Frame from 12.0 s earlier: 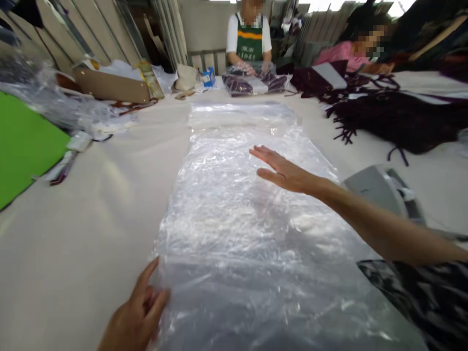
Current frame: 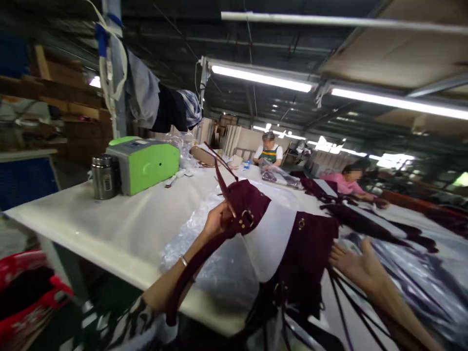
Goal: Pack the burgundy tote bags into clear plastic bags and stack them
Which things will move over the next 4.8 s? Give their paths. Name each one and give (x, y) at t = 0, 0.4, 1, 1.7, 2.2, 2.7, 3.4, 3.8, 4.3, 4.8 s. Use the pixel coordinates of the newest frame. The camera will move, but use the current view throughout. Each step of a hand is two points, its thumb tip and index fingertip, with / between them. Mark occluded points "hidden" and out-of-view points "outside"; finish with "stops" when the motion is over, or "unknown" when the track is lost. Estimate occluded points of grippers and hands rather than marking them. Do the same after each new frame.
burgundy tote bag with white band: (278, 244) (256, 260) (261, 272) (265, 284) (262, 279) (260, 276) (263, 259) (263, 259) (263, 259) (252, 259)
white hang tag: hidden hidden hidden hidden hidden hidden outside outside (312, 270) (302, 275)
left hand: (231, 198)/(237, 200) (219, 238)/(218, 236) (221, 294)/(221, 297) (236, 221)/(234, 213) (232, 209)/(227, 210) (231, 208)/(224, 210) (241, 233)/(238, 222) (284, 271)/(287, 264) (308, 285)/(306, 291) (296, 281)/(292, 281)
right hand: (340, 224)/(328, 229) (297, 256)/(302, 252) unknown

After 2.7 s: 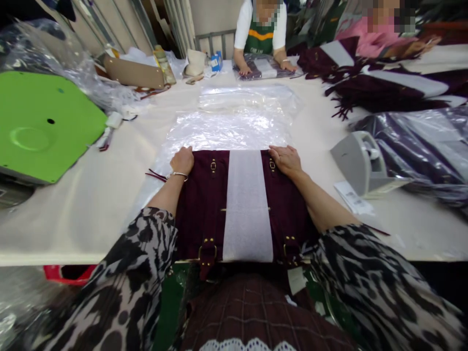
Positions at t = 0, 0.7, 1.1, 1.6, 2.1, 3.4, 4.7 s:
burgundy tote bag with white band: (246, 205) (238, 203) (238, 203) (238, 203) (235, 190) (241, 196) (241, 196)
white hang tag: hidden (288, 277) (297, 282) (302, 203) (288, 205) (276, 201) (271, 201)
left hand: (192, 146)/(188, 151) (212, 174)/(208, 161) (260, 222)/(267, 208) (294, 222)/(292, 225) (280, 213)/(276, 214) (272, 216)/(271, 209) (273, 202)/(273, 199)
right hand: (270, 150)/(269, 147) (316, 303)/(305, 283) (298, 285)/(296, 283) (369, 277)/(335, 271) (281, 273)/(278, 258) (276, 203)/(285, 202) (281, 204)/(287, 191)

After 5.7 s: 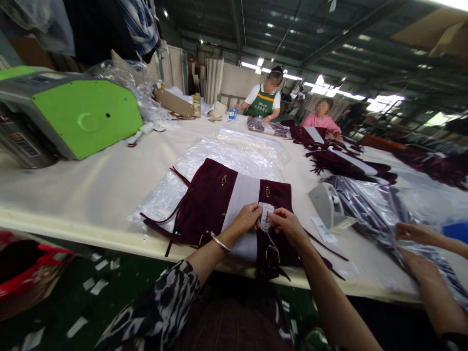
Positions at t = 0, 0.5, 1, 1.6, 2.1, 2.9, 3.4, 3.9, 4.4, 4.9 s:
clear plastic bag: hidden hidden hidden hidden hidden hidden (237, 157) (230, 120) (235, 153) (241, 150)
left hand: (264, 209)/(266, 213) (253, 226)/(261, 228) (257, 233)/(260, 236) (260, 230)/(261, 232) (255, 255)/(261, 232) (229, 165)/(227, 161) (231, 153)/(230, 154) (237, 73)/(236, 66) (221, 172)/(224, 166) (231, 145)/(233, 140)
right hand: (268, 213)/(272, 217) (271, 216)/(277, 216) (268, 218)/(277, 218) (261, 219)/(267, 217) (265, 212)/(268, 212) (251, 178)/(249, 179) (244, 173)/(252, 178) (240, 176)/(242, 177) (249, 174)/(246, 168) (244, 157)/(245, 160)

